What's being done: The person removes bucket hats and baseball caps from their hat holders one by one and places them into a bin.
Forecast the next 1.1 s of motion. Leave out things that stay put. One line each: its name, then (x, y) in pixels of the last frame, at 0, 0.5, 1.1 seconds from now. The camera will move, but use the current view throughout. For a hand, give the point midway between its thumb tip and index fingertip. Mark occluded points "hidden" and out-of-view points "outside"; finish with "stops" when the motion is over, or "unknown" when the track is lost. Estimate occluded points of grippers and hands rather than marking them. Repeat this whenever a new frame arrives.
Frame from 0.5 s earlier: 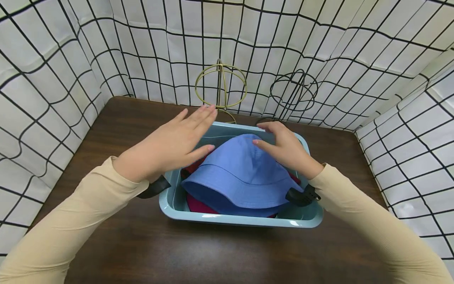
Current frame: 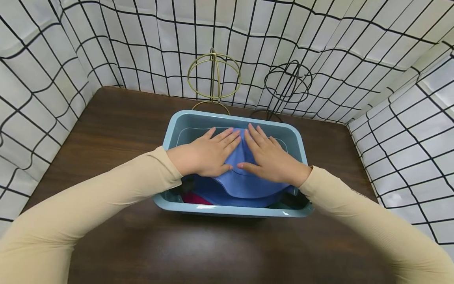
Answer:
blue bucket hat: (240, 172) (233, 174) (232, 179)
left hand: (229, 154) (223, 160) (221, 166)
right hand: (233, 149) (228, 163) (223, 170)

